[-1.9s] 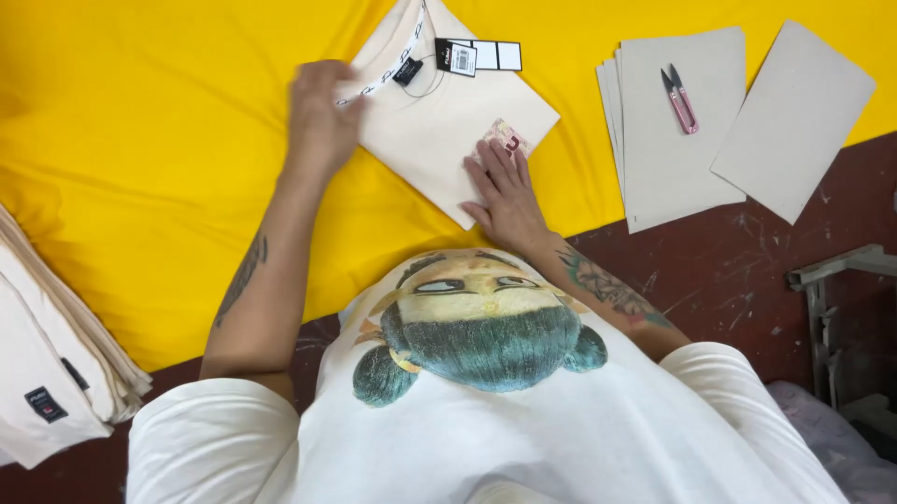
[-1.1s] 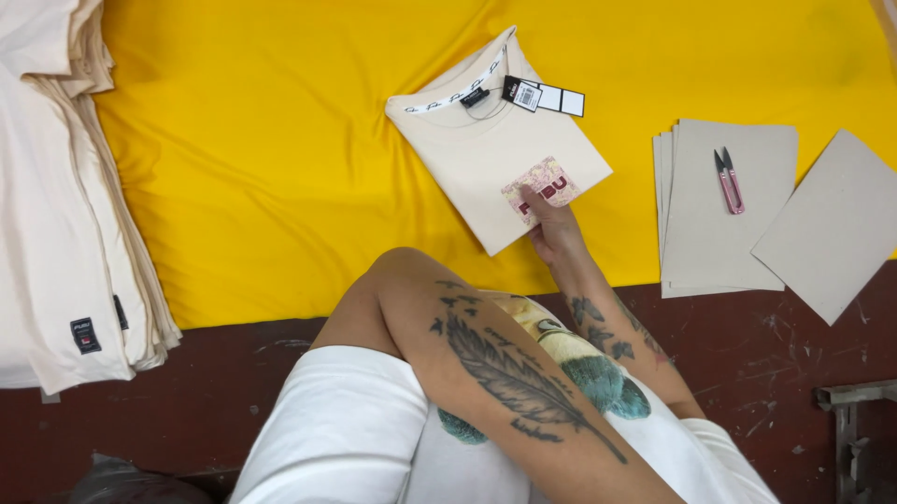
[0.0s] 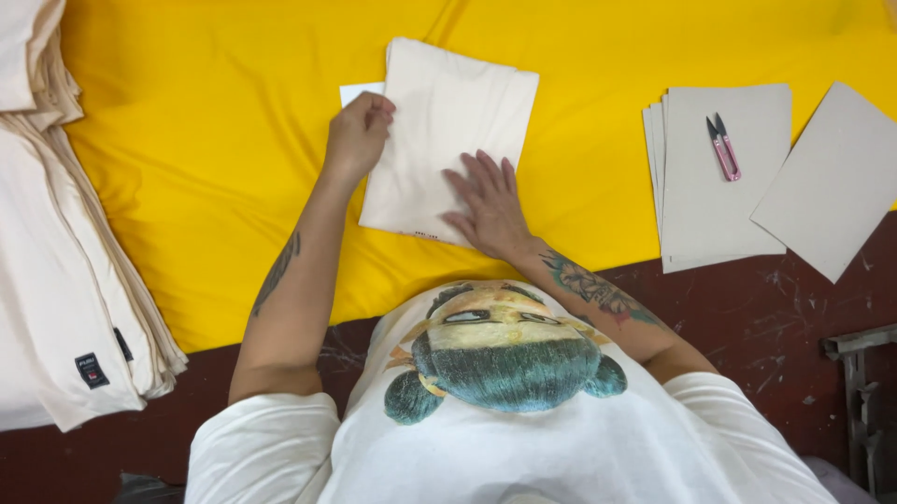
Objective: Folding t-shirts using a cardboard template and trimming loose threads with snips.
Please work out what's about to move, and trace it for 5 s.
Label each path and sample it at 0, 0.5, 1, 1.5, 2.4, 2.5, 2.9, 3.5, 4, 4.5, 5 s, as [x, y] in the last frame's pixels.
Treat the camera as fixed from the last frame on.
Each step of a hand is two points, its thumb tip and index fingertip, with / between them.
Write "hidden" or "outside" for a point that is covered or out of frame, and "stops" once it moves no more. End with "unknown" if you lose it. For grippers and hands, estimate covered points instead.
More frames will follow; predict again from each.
folded cream FUBU t-shirt with hang tags: [448, 143] [457, 129] [462, 126] [458, 127] [425, 138] [412, 142] [416, 140] [437, 133] [435, 145] [420, 147] [417, 147]
left hand: [376, 118]/[391, 113] [391, 51]/[394, 56] [382, 63]/[383, 52] [405, 61]/[391, 53] [350, 99]/[318, 71] [332, 117]/[318, 98] [341, 81]/[344, 76] [489, 68]/[478, 67] [424, 29]/[418, 28] [360, 166]/[361, 159] [360, 180]/[354, 172]
right hand: [443, 214]/[447, 172] [537, 87]/[537, 85] [546, 89]/[543, 88] [521, 91]/[539, 80] [473, 100]/[480, 89] [440, 193]/[439, 175] [408, 244]/[387, 202] [413, 242]/[395, 202] [426, 236]/[412, 200] [478, 148]/[499, 118] [474, 190]/[478, 168]

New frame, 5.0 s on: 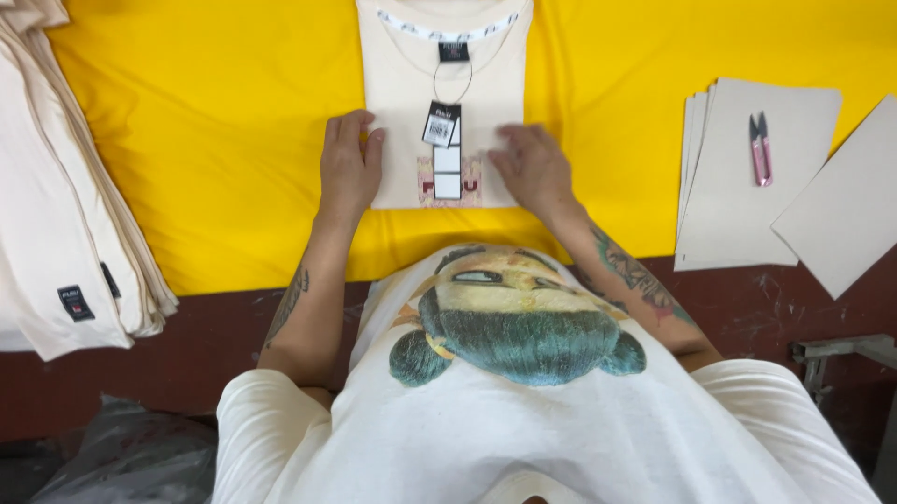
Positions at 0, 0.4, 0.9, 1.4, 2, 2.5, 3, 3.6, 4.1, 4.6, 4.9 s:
folded cream FUBU t-shirt with hang tags: [444, 101] [451, 102] [451, 106] [448, 121] [447, 137] [464, 158] [500, 81] outside outside hidden hidden
unfolded cream FUBU t-shirt: [35, 196] [35, 196] [35, 196] [35, 196] [35, 196] [35, 196] [35, 196] [35, 196] [35, 196] outside outside
left hand: [375, 130]/[368, 120] [389, 186]/[372, 163] [364, 70]/[362, 60] [363, 5]/outside [394, 91]/[384, 75] [391, 142]/[387, 99] [458, 113]/[436, 66] outside [142, 328]/[118, 322] [154, 342]/[128, 329] [86, 348]/[59, 341]
right hand: [496, 156]/[503, 131] [503, 178]/[513, 162] [526, 74]/[528, 62] outside [488, 88]/[491, 65] [532, 142]/[524, 101] [627, 41]/[586, 45] [614, 84]/[590, 83] [371, 179]/[359, 177] [122, 345]/[96, 338] [78, 338]/[73, 335]

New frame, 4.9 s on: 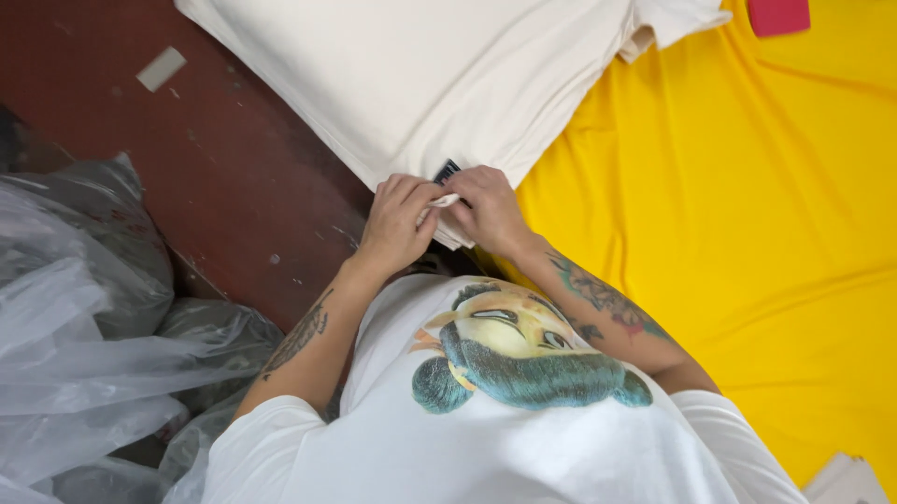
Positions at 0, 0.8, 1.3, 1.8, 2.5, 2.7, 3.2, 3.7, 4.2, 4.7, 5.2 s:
unfolded cream FUBU t-shirt: [428, 63] outside [355, 10] [372, 19] [387, 3] [393, 1] [394, 2] outside [400, 34] [394, 25] [388, 4]
left hand: [437, 210]/[444, 193] [212, 32]/[217, 19] outside outside [398, 64]/[399, 71] [405, 91]/[402, 88] [293, 138]/[293, 146] outside outside outside outside
right hand: [444, 200]/[443, 195] [536, 184]/[528, 181] [496, 213]/[491, 209] [519, 194]/[527, 195] [508, 190]/[513, 191] [507, 188]/[512, 192] [497, 173]/[506, 177] [624, 344]/[641, 339] [518, 204]/[521, 202] [537, 205]/[538, 199] [513, 188]/[520, 180]

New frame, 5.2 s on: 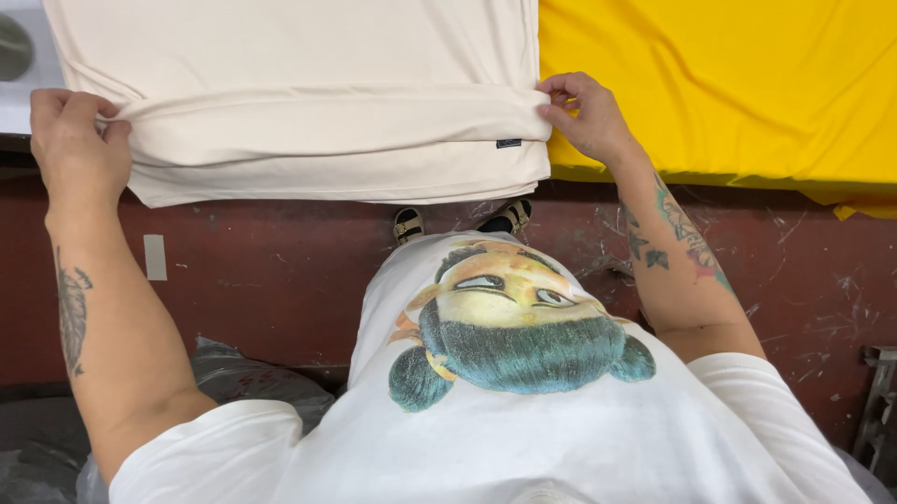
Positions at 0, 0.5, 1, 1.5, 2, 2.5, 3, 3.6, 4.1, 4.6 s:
unfolded cream FUBU t-shirt: [301, 56] [309, 71] [321, 65] [322, 73] [304, 64] [290, 44] [318, 53] [295, 45] [294, 24] outside
left hand: [116, 124]/[113, 120] [114, 169]/[118, 158] [103, 145]/[76, 137] [95, 141]/[92, 140] [88, 151]/[83, 151] [33, 135]/[19, 121] [143, 108]/[128, 76] [129, 119]/[132, 99] [144, 112]/[117, 73] [456, 117]/[454, 95]
right hand: [542, 106]/[540, 91] [557, 121]/[551, 120] [527, 114]/[532, 111] [550, 127]/[549, 99] [552, 129]/[551, 131] [560, 51]/[570, 22] [520, 69]/[530, 35] [512, 80]/[518, 43] [548, 82]/[561, 59] [892, 96]/[884, 94]

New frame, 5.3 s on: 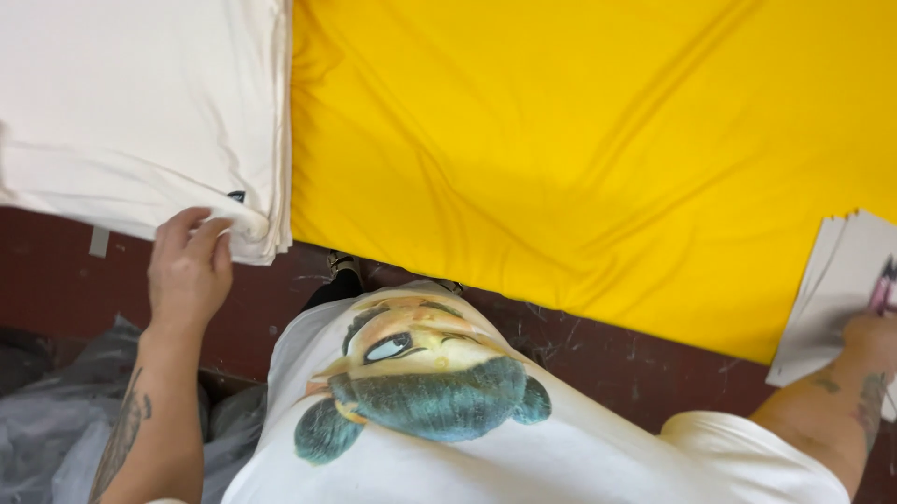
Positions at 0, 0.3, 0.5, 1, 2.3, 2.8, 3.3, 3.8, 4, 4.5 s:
pink thread snips: [883, 288] [834, 245] [794, 210] [98, 207] [118, 195] [113, 197] [105, 198] [106, 201] [112, 200] [102, 200]
unfolded cream FUBU t-shirt: [133, 98] [120, 133] [120, 133] [120, 133] [91, 102] [85, 101] [86, 101] [77, 101] [81, 100] [90, 99]
left hand: [219, 233]/[225, 222] [291, 232]/[297, 222] [319, 249]/[326, 234] [111, 217]/[129, 196] [118, 205]/[116, 173] [108, 206]/[117, 178] [101, 209]/[102, 175] [102, 211]/[104, 177] [104, 211]/[110, 180] [101, 214]/[96, 178]

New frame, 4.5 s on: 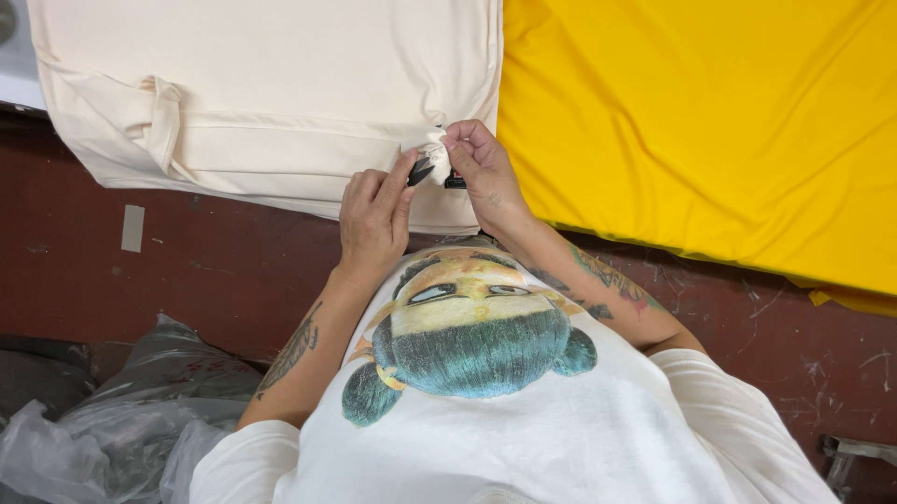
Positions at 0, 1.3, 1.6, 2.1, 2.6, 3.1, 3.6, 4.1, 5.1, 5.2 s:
pink thread snips: [415, 175] [412, 176] [417, 176] [404, 171] [409, 173] [410, 170] [156, 114] outside [232, 242] [252, 252]
unfolded cream FUBU t-shirt: [273, 73] [272, 76] [274, 75] [275, 75] [273, 71] [275, 70] [289, 84] [266, 106] [309, 95] [312, 103]
left hand: [409, 190]/[415, 152] [406, 189]/[412, 153] [408, 189]/[417, 155] [399, 186]/[403, 149] [400, 186]/[411, 154] [398, 184]/[408, 153] [191, 133]/[159, 123] [17, 242]/[16, 255] [228, 222]/[245, 218] [251, 232]/[267, 224]
right hand: [450, 140]/[447, 139] [438, 147]/[435, 143] [438, 149]/[436, 145] [440, 144]/[438, 140] [440, 145]/[438, 140] [446, 141]/[445, 138] [490, 197]/[493, 192] [515, 225]/[489, 219] outside/[516, 7] outside

